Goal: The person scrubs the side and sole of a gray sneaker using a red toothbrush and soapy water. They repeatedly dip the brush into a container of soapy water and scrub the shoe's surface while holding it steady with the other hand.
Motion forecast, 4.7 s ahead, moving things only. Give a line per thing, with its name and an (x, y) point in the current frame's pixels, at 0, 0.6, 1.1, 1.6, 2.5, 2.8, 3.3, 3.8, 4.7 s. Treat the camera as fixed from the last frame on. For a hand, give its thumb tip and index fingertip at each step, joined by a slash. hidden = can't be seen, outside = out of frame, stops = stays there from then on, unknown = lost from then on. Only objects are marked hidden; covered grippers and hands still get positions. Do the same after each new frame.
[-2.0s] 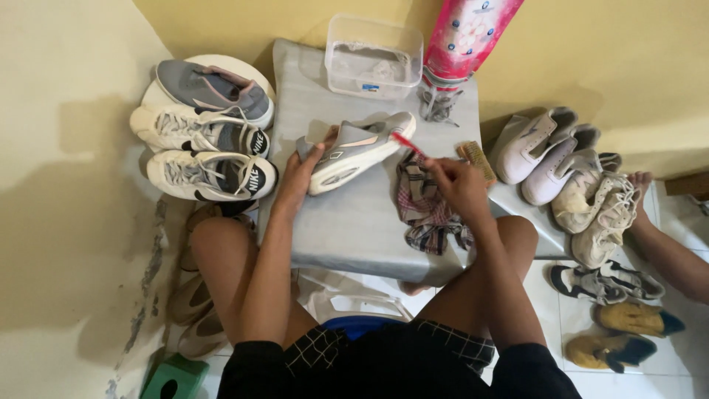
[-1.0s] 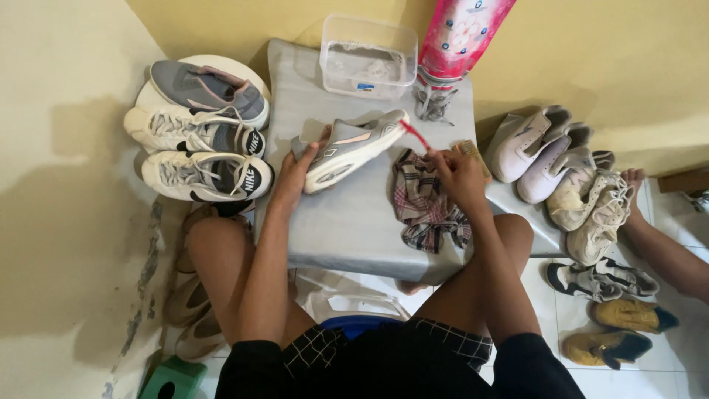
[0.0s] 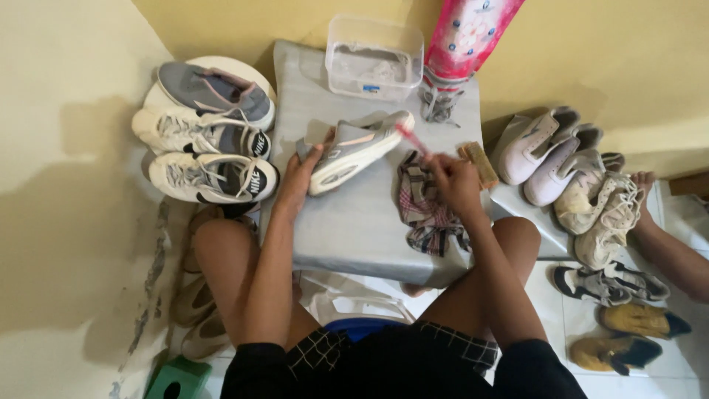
gray sneaker with pink trim: (357, 150) (358, 142) (375, 152) (377, 150) (376, 151) (357, 151) (353, 157) stops
red toothbrush: (420, 145) (414, 60) (380, 50) (386, 49) (435, 63) (443, 123) (426, 146) (411, 151) (410, 158)
left hand: (333, 140)/(328, 139) (326, 132)/(320, 138) (370, 169)/(339, 150) (369, 175)/(356, 142) (361, 168)/(350, 163) (334, 155)/(325, 155) (333, 155)/(322, 161) stops
right hand: (427, 160)/(429, 167) (427, 82)/(436, 71) (391, 48)/(394, 51) (395, 47)/(399, 50) (447, 77)/(440, 90) (452, 133)/(441, 135) (433, 159)/(433, 155) (418, 161)/(420, 161) (409, 167)/(419, 164)

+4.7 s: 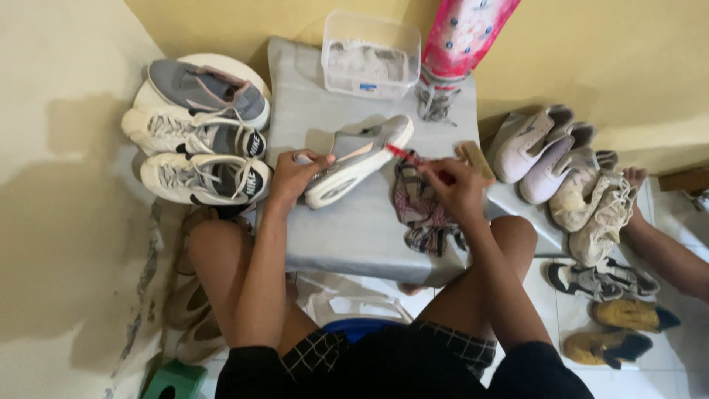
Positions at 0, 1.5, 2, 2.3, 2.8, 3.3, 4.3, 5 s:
red toothbrush: (415, 161) (422, 143) (419, 147) (420, 145) (422, 143) (424, 143) (427, 148) (404, 161)
right hand: (415, 170)/(425, 167) (424, 152)/(431, 154) (417, 159)/(429, 163) (420, 155)/(428, 157) (426, 154)/(436, 156) (428, 155)/(437, 154) (429, 163)/(437, 162) (412, 170)/(419, 169)

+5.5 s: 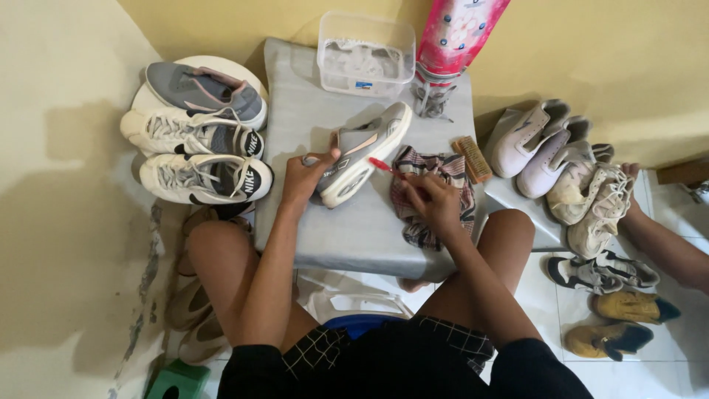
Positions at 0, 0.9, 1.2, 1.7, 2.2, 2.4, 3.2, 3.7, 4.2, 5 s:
red toothbrush: (395, 173) (418, 152) (416, 154) (409, 151) (395, 161) (388, 167) (415, 150) (400, 168) (391, 176) (372, 197)
right hand: (400, 185)/(405, 185) (424, 163)/(426, 166) (417, 167)/(421, 166) (413, 163)/(419, 165) (402, 170)/(409, 169) (390, 177)/(399, 178) (415, 162)/(423, 166) (405, 177)/(412, 177) (396, 183)/(399, 183) (382, 207)/(385, 201)

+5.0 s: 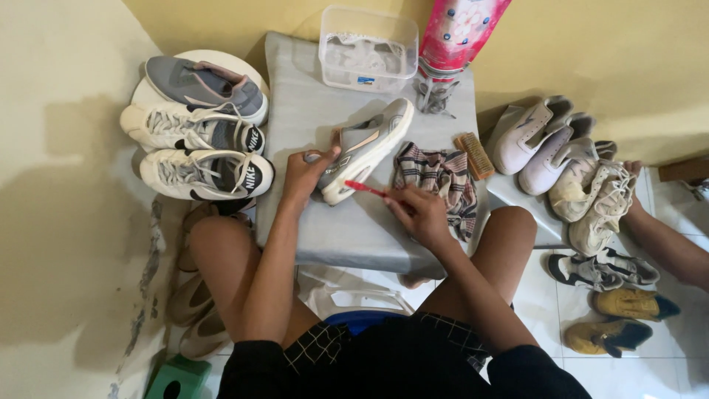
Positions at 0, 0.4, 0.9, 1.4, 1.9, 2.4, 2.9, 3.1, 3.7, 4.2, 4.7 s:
red toothbrush: (374, 192) (395, 170) (408, 154) (403, 156) (432, 130) (449, 84) (418, 81) (414, 88) (409, 114) (387, 134) (379, 151)
left hand: (338, 153)/(330, 164) (336, 152)/(327, 168) (341, 154)/(332, 164) (338, 154)/(328, 166) (341, 152)/(326, 163) (342, 152)/(330, 160) (357, 158)/(347, 158) (353, 155)/(346, 160) (349, 153)/(343, 159) (348, 153)/(343, 161) (342, 149)/(338, 158)
right hand: (384, 202)/(387, 196) (402, 180)/(405, 180) (414, 165)/(420, 170) (406, 169)/(412, 170) (409, 158)/(421, 153) (438, 101)/(443, 109) (419, 102)/(421, 104) (416, 109)/(421, 103) (409, 134)/(413, 132) (390, 154)/(391, 150) (377, 176)/(377, 172)

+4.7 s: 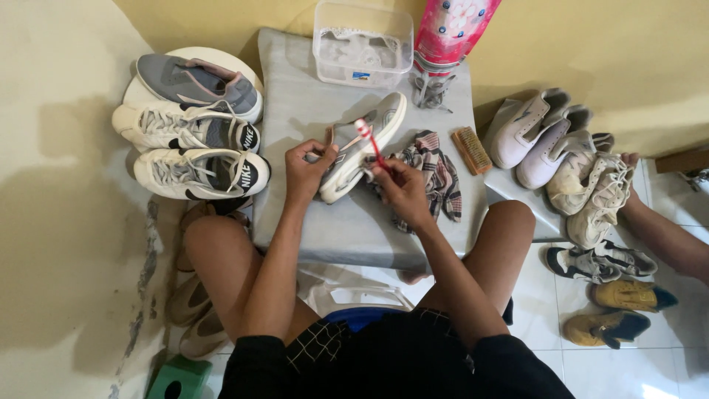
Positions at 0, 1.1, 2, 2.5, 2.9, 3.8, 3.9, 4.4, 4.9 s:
red toothbrush: (374, 146) (366, 151) (384, 129) (356, 154) (322, 193) (340, 167) (327, 182) (389, 156) (369, 160)
plaid cloth: (427, 177) (423, 175) (405, 194) (416, 182) (413, 182) (415, 181) (415, 180) (407, 181) (412, 179)
right hand: (373, 171)/(372, 168) (367, 173)/(366, 171) (386, 151)/(389, 148) (365, 171)/(369, 167) (343, 208)/(341, 201) (357, 185)/(358, 179) (346, 196)/(346, 191) (389, 181)/(386, 178) (373, 180)/(375, 173)

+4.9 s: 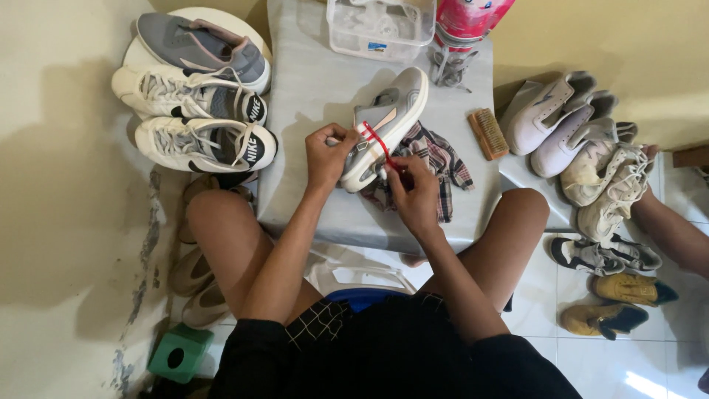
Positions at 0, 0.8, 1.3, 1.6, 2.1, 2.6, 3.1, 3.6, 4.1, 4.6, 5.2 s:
gray sneaker with pink trim: (382, 126) (365, 124) (365, 116) (367, 117) (365, 119) stops
red toothbrush: (383, 146) (445, 131) (405, 16) (394, 16) (419, 10) (417, 15) (433, 37) (433, 45) (410, 136) (393, 152) (405, 136)
left hand: (357, 132)/(354, 139) (338, 121)/(334, 129) (338, 112)/(335, 126) (348, 118)/(333, 134) (346, 122)/(337, 127) (348, 124)/(332, 124) (345, 118)/(337, 126) (351, 121)/(339, 127) (348, 123)/(338, 131) stops
right hand: (387, 168)/(389, 160) (450, 146)/(450, 144) (422, 18)/(418, 19) (402, 12)/(402, 16) (430, 10)/(432, 15) (431, 5)/(432, 12) (446, 50)/(445, 44) (449, 66)/(444, 64) (414, 141)/(420, 144) (399, 156)/(411, 155) (416, 144)/(422, 146)

